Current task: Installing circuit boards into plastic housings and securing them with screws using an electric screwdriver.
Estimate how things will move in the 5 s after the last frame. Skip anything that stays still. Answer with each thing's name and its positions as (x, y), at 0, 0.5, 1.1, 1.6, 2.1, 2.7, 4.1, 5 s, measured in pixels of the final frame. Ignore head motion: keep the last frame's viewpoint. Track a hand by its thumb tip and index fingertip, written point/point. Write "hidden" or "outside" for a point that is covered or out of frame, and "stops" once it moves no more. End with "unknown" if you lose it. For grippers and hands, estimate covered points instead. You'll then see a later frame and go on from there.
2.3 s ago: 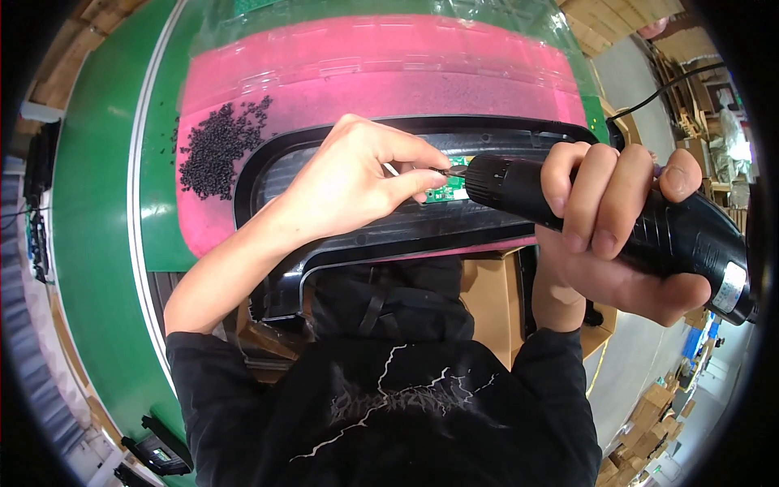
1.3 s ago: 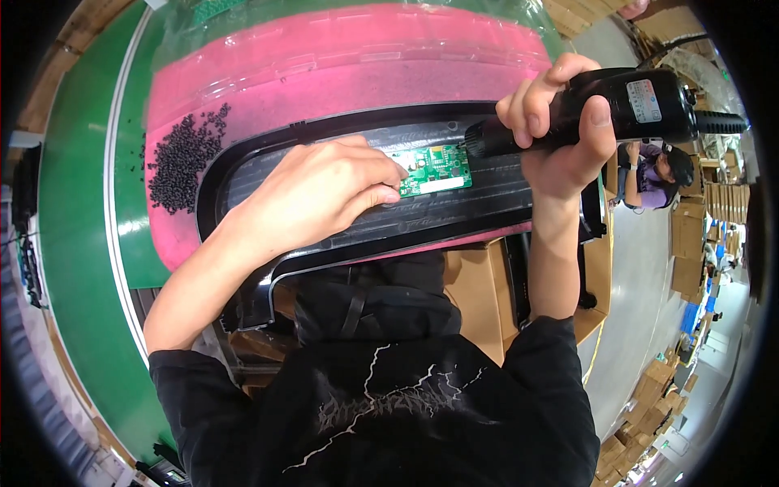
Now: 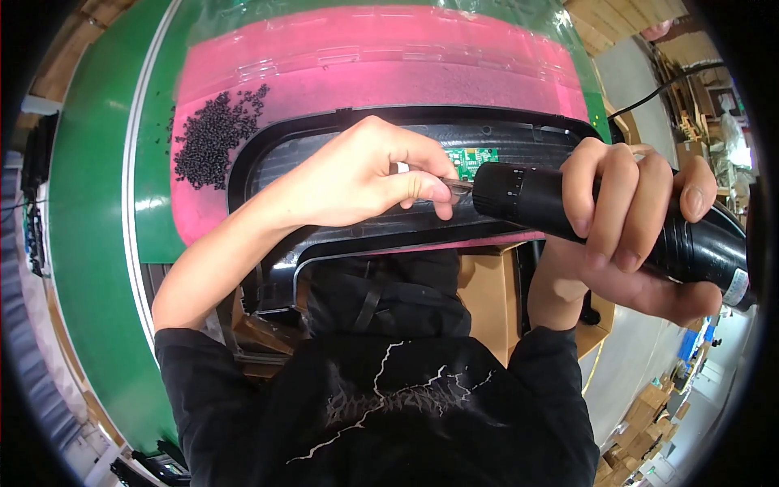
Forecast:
black electric screwdriver: (609, 219) (575, 134) (539, 76) (606, 180) (584, 169) (584, 163) (629, 150) (553, 69)
black plastic housing: (414, 219) (414, 219) (414, 219) (414, 219) (414, 219) (414, 210) (461, 197) (383, 122)
green circuit board: (469, 163) (469, 163) (469, 163) (469, 163) (469, 163) (441, 171) (494, 179) (303, 148)
left hand: (441, 193)/(441, 188) (420, 128)/(401, 133) (413, 140)/(404, 132) (440, 164)/(435, 151) (426, 139)/(426, 133) (418, 170)/(411, 160) (285, 102)/(271, 85) (157, 322)/(166, 273)
right hand: (697, 342)/(697, 210) (629, 153)/(545, 82) (516, 91)/(460, 65) (718, 257)/(665, 140) (606, 203)/(539, 127) (617, 208)/(533, 120) (617, 158)/(575, 118) (676, 247)/(684, 256)

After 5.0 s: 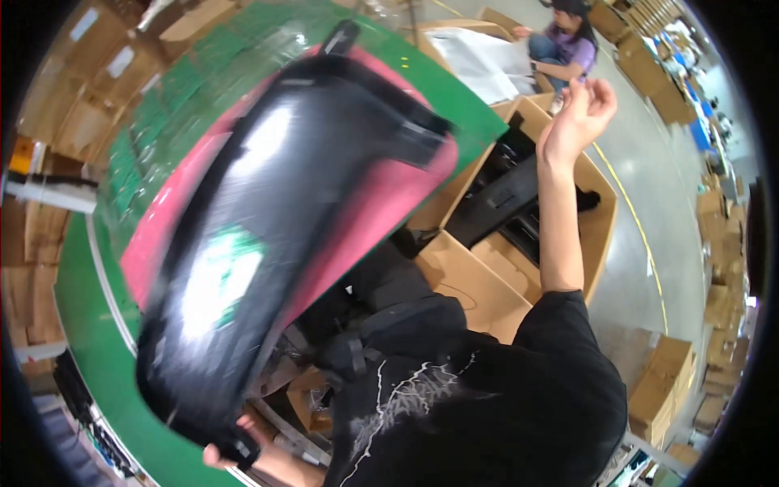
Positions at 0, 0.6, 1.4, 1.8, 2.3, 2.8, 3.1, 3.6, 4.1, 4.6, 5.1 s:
black plastic housing: (262, 219) (148, 459) (185, 482) stops
black plastic housing: (499, 201) (518, 195) (520, 180) (573, 196) (360, 235) (307, 245) (301, 254) (277, 263) (290, 265) stops
green circuit board: (225, 278) (190, 389) (180, 482) stops
green circuit board: hidden hidden hidden hidden (133, 179) (133, 179) (134, 177) (132, 253) (255, 202) (315, 217) (318, 224)
left hand: (210, 443)/(202, 409) (165, 477)/(153, 453) (201, 315)/(204, 301) (245, 299)/(254, 286) (231, 312)/(223, 263) (213, 327)/(198, 322) (214, 322)/(201, 325) (197, 320)/(144, 290) (210, 256)/(218, 207) (269, 272)/(256, 234) (267, 274)/(254, 241)
right hand: (574, 84)/(592, 82) (487, 227)/(493, 229) (502, 217)/(498, 222) (562, 200)/(554, 194) (379, 305)/(373, 295) (149, 192)/(127, 174) (143, 180)/(121, 171) (124, 253)/(119, 238) (259, 220)/(191, 185) (324, 227)/(299, 190) (321, 232)/(296, 197)

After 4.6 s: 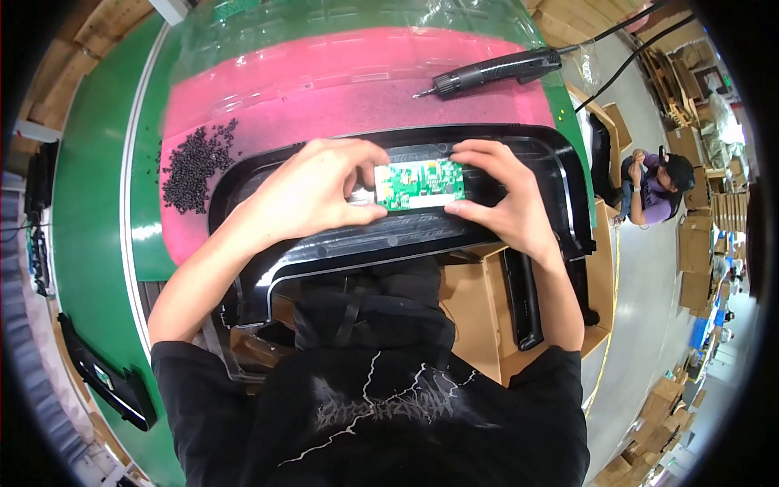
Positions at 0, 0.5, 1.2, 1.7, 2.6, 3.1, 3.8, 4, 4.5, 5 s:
black electric screwdriver: (493, 72) (493, 72) (493, 72) (448, 37) (418, 48) (439, 47) (480, 55) (483, 63) (481, 64) (460, 49)
black plastic housing: (408, 222) (408, 222) (359, 195) (375, 196) (375, 196) (375, 196) (375, 196) (375, 196) (387, 190) (378, 180)
green circuit board: (420, 184) (407, 190) (415, 173) (415, 173) (415, 173) (415, 173) (415, 173) (413, 161) (414, 155) (406, 145)
left hand: (372, 211)/(382, 164) (360, 210)/(366, 168) (235, 118)/(234, 103) (201, 158)/(203, 145) (312, 104)/(316, 95) (334, 116)/(339, 99) (351, 85)/(354, 78) (364, 127)/(365, 119) (368, 149)/(365, 137) (361, 147)/(357, 139)
right hand: (458, 205)/(462, 157) (442, 206)/(442, 159) (496, 135)/(511, 85) outside outside (612, 35)/outside (562, 46)/(496, 21) (514, 42)/(478, 40) (492, 45)/(475, 48) (464, 39)/(447, 41)

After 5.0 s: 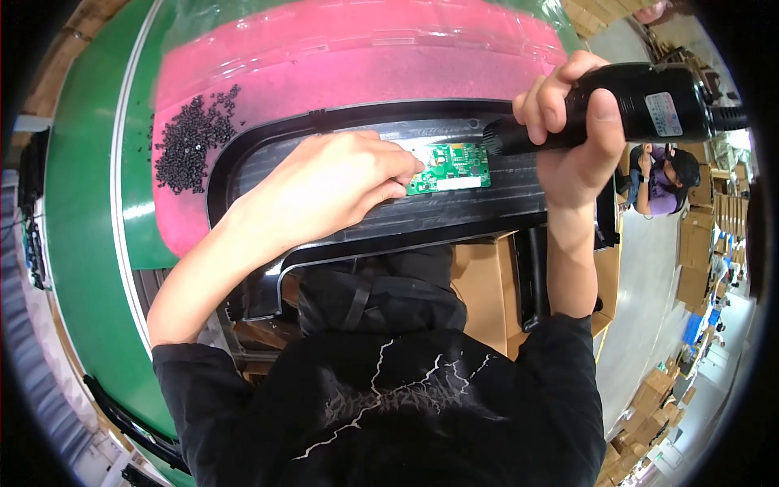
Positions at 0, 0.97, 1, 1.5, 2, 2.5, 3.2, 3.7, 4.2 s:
black electric screwdriver: (599, 112) (548, 185) (546, 185) (495, 118) (486, 110) (530, 172) (512, 186) (434, 191) (571, 255)
black plastic housing: (408, 205) (350, 212) (350, 212) (350, 212) (350, 212) (350, 212) (350, 212) (348, 211) (383, 203)
green circuit board: (449, 168) (362, 191) (362, 191) (362, 191) (362, 191) (362, 191) (362, 191) (371, 170) (427, 170)
left hand: (398, 189)/(392, 176) (368, 178)/(364, 156) (366, 174)/(362, 154) (335, 126)/(325, 115) (337, 160)/(332, 145) (349, 167)/(355, 147) (339, 147)/(345, 129) (330, 177)/(332, 163) (366, 208)/(363, 183)
right hand: (610, 99)/(564, 70) (701, 291)/(606, 119) (697, 287)/(595, 115) (488, 113)/(431, 60) (538, 97)/(420, 44) (738, 274)/(643, 89) (535, 225)/(449, 124) (304, 274)/(326, 159) (714, 345)/(688, 211)

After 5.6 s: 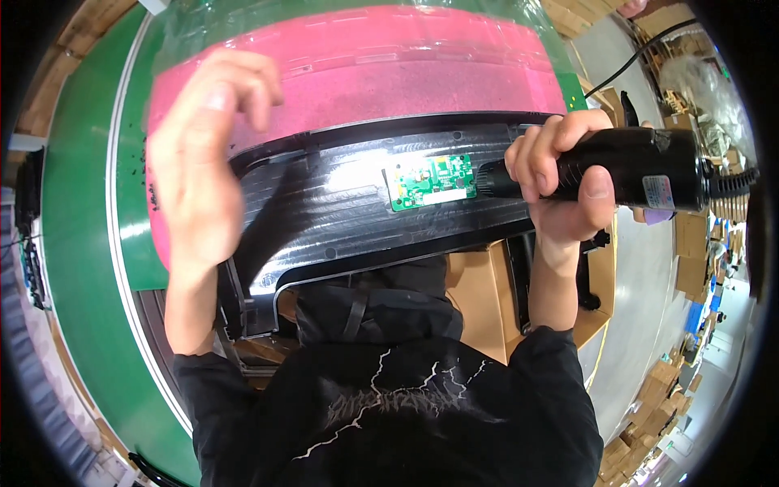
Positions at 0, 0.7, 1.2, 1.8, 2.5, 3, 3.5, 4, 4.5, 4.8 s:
black electric screwdriver: (596, 170) (551, 80) (502, 61) stops
black plastic housing: (396, 201) (402, 195) (382, 153) (67, 286) (88, 358) stops
black plastic housing: hidden hidden (582, 288) (542, 318) (566, 290) (551, 190) (389, 185) (376, 182) (362, 197) (362, 197)
green circuit board: (431, 181) (436, 182) (309, 168) (166, 267) (83, 357) stops
green circuit board: hidden hidden hidden hidden hidden hidden hidden outside (343, 8) (413, 67)
left hand: (225, 85)/(255, 125) (243, 292)/(241, 310) (169, 352)/(175, 308) (76, 349)/(75, 313) (153, 245)/(167, 234) (323, 187)/(335, 168) (224, 235)/(223, 233) (223, 223)/(211, 222) (225, 211)/(174, 138) (334, 158)/(316, 56)
right hand: (601, 176)/(560, 137) (596, 65)/(579, 63) (669, 200)/(682, 206) (503, 277)/(507, 294) (562, 275)/(556, 275) (605, 298)/(608, 292) (453, 60)/(452, 27) outside (314, 12)/outside (424, 114)/outside

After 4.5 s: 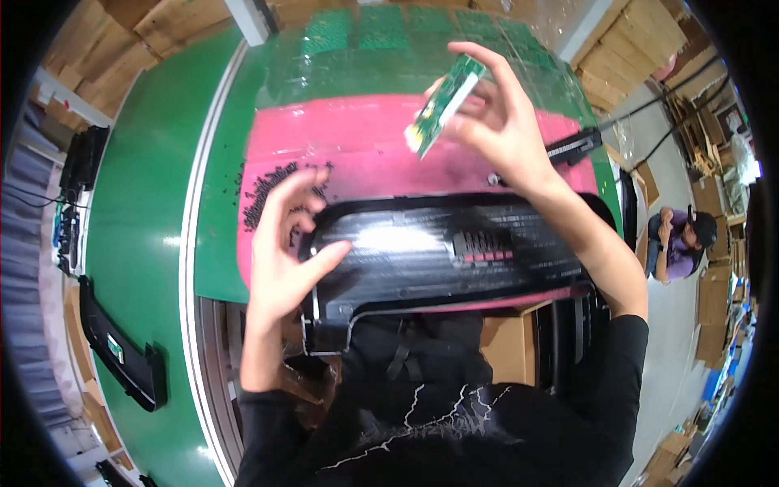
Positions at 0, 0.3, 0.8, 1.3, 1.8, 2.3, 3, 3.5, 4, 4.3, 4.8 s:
black electric screwdriver: (562, 151) (562, 151) (562, 151) (562, 151) (562, 151) (510, 117) (528, 154) (550, 175) (534, 163) (538, 168) (559, 155)
black plastic housing: (444, 253) (444, 253) (444, 253) (444, 253) (415, 238) (422, 237) stops
green circuit board: (446, 105) (493, 161) (459, 234) (446, 234) (458, 216) stops
left hand: (349, 248)/(316, 178) (456, 225)/(451, 152) (424, 252)/(430, 215) (410, 248)/(417, 210) (319, 169)/(319, 150) (283, 177)/(288, 165) (419, 169)/(426, 163) (428, 173)/(427, 170) (434, 183)/(432, 175) (442, 192)/(446, 186) (433, 163)/(435, 158)
right hand: (448, 117)/(461, 45) (516, 204)/(541, 117) (496, 253)/(495, 212) unknown

